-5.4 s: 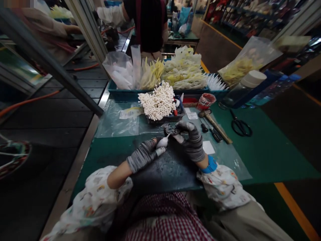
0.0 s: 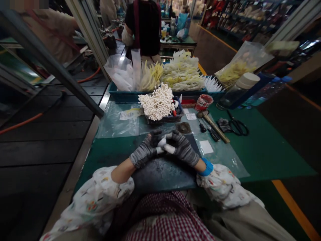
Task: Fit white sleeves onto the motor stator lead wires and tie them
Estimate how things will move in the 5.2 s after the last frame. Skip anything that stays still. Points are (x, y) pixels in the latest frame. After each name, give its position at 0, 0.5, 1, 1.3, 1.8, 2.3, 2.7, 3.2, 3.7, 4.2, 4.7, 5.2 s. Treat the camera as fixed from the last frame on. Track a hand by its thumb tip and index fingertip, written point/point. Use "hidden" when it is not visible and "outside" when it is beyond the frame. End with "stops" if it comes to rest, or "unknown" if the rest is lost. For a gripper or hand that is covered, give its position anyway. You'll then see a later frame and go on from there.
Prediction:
small white glue bottle: (162, 142) (185, 123) (174, 125) stops
left hand: (167, 148)/(163, 132) (140, 126)/(141, 120) (104, 119)/(104, 118) (110, 121)/(115, 120) (107, 124)/(117, 121) (106, 124)/(113, 121) (105, 125)/(114, 121) (106, 126)/(112, 121) (107, 127)/(110, 123) (108, 126)/(109, 124) (105, 123)/(108, 123) (109, 126)/(109, 127)
right hand: (162, 145)/(161, 140) (186, 122)/(187, 120) (191, 124)/(193, 117) (175, 133)/(171, 128) (174, 140)/(169, 137) (172, 141)/(167, 140) (171, 142)/(167, 141) (170, 140)/(165, 141) (169, 142)/(164, 141) stops

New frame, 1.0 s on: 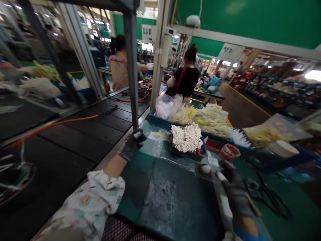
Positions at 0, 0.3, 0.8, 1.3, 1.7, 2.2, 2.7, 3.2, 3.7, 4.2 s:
left hand: (144, 133)/(142, 132) (148, 137)/(148, 136) (146, 138)/(149, 138) (145, 138)/(148, 137) (144, 138)/(148, 137) (144, 139)/(147, 137) (144, 140)/(145, 138) (146, 140)/(145, 138) (145, 137)/(144, 137) (146, 140)/(143, 140)
right hand: (214, 169)/(217, 162) (198, 170)/(195, 164) (192, 178)/(188, 173) (191, 178)/(186, 175) (190, 179)/(186, 175) stops

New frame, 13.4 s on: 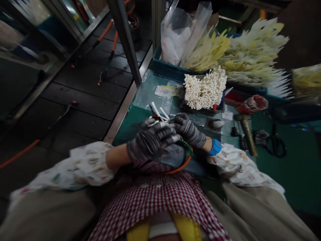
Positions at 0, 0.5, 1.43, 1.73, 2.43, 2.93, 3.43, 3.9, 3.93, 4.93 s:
motor stator with orange cable: (160, 131) (164, 129) (156, 128) (158, 126) (157, 128) (156, 128) (153, 128) (153, 130) (152, 130) (159, 140)
left hand: (170, 147)/(177, 138) (178, 139)/(178, 137) (174, 142)/(178, 129) (165, 131)/(165, 118) (162, 94)/(159, 94) (155, 138)/(160, 129) (151, 146)/(161, 142) (148, 135)/(147, 114) (150, 137)/(150, 115) (154, 155)/(152, 130)
right hand: (168, 133)/(163, 130) (185, 154)/(180, 149) (189, 130)/(187, 124) unknown

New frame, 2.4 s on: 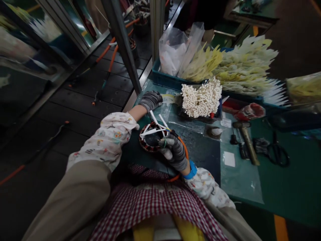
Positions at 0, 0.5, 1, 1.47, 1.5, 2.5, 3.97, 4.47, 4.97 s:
motor stator with orange cable: (153, 137) (155, 136) (154, 137) (154, 137) (153, 137) (156, 149) (174, 147) (177, 147) (162, 133)
left hand: (161, 101)/(159, 101) (153, 145)/(158, 136) (149, 153)/(160, 149) (146, 142)/(145, 122) (148, 144)/(149, 122) (151, 164)/(150, 137) (173, 156)/(172, 134) (174, 158)/(177, 136) (160, 140)/(157, 118)
right hand: (159, 148)/(155, 143) (186, 135)/(178, 135) (165, 144)/(162, 136) (148, 147)/(147, 140) (149, 147)/(148, 141) (156, 163)/(150, 162) unknown

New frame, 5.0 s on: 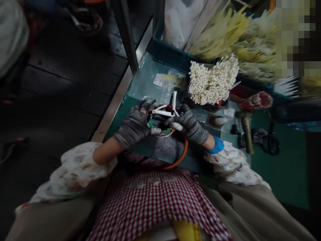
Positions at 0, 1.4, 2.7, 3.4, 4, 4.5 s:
left hand: (160, 128)/(157, 104) (164, 135)/(163, 133) (165, 134)/(164, 132) (166, 136)/(168, 131) (154, 130)/(160, 129) (145, 128)/(154, 130)
right hand: (169, 125)/(166, 123) (258, 121)/(253, 126) (170, 131)/(168, 127) (169, 144)/(167, 142) (178, 117)/(185, 105) (164, 115)/(162, 101)

